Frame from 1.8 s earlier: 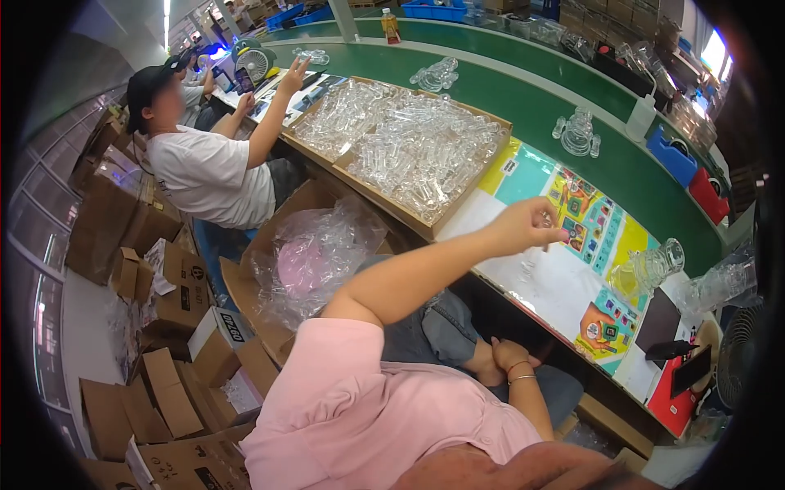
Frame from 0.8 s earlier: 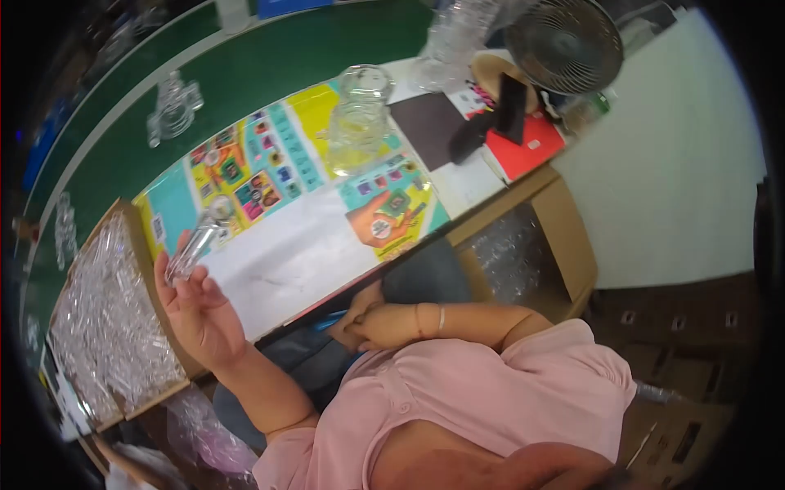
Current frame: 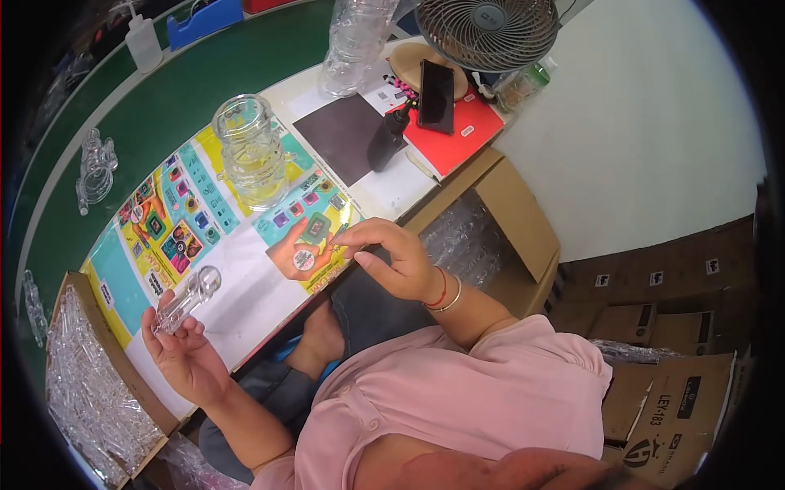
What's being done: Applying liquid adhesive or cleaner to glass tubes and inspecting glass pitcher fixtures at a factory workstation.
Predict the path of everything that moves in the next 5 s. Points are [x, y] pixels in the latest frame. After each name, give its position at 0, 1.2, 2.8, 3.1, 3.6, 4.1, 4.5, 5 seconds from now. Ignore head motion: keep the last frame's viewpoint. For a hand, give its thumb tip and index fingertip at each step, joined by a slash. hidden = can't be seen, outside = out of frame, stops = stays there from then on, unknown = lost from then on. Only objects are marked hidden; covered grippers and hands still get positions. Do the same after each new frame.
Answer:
clear glass tube: [186, 300] [196, 299] [157, 313] [150, 325] [187, 312] [207, 317] stops
black squeeze bottle with nozzle: [386, 140] [393, 188] [197, 309] [177, 273] [257, 224] [188, 367] [185, 397] [193, 388]
left hand: [154, 340]/[145, 306] [197, 330]/[174, 306] [162, 338]/[139, 323] [154, 347]/[135, 335] [193, 335]/[168, 322] [218, 346]/[187, 330] [225, 353]/[189, 338] [226, 357]/[190, 349]
right hand: [364, 255]/[348, 241] [367, 210]/[370, 172] [264, 310]/[241, 239] [234, 235]/[214, 209] [304, 160]/[260, 173] [239, 344]/[220, 242] [248, 379]/[211, 288] [251, 371]/[218, 284]

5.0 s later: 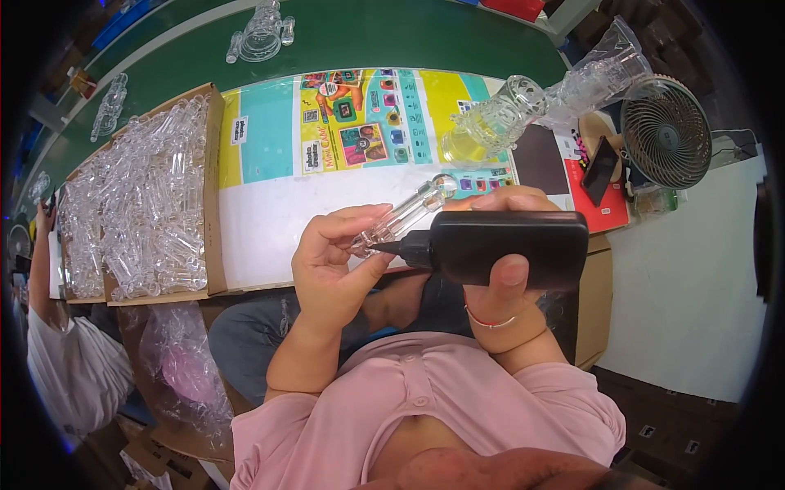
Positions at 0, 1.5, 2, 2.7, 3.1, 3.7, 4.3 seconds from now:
clear glass tube: [404, 214] [389, 241] [374, 243] [379, 235] [386, 233] [381, 124] [375, 139]
black squeeze bottle with nozzle: [497, 249] [496, 310] [479, 326] [485, 305] [514, 238] [515, 212] [524, 219]
left hand: [390, 256]/[365, 225] [389, 260]/[371, 214] [388, 271]/[366, 216] [386, 255]/[359, 210] [391, 250]/[370, 214] [390, 133]/[376, 114] [117, 222]/[102, 202]
right hand: [500, 271]/[510, 192] [457, 345]/[524, 297] [462, 371]/[520, 320] [463, 346]/[522, 288] [529, 254]/[515, 189] [547, 200]/[524, 184] [550, 208]/[527, 189]

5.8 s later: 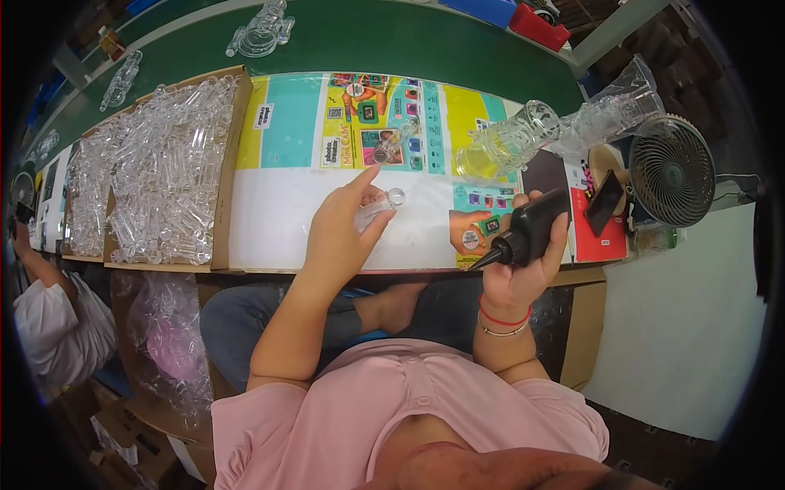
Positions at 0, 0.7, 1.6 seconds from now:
black squeeze bottle with nozzle: [532, 229] [546, 250] [525, 300]
clear glass tube: [379, 207] [441, 233] [447, 239]
left hand: [387, 218]/[376, 175] [413, 257]/[410, 226] [409, 278]/[406, 245]
right hand: [569, 220]/[537, 194] [584, 257]/[557, 212] [526, 341]/[553, 268]

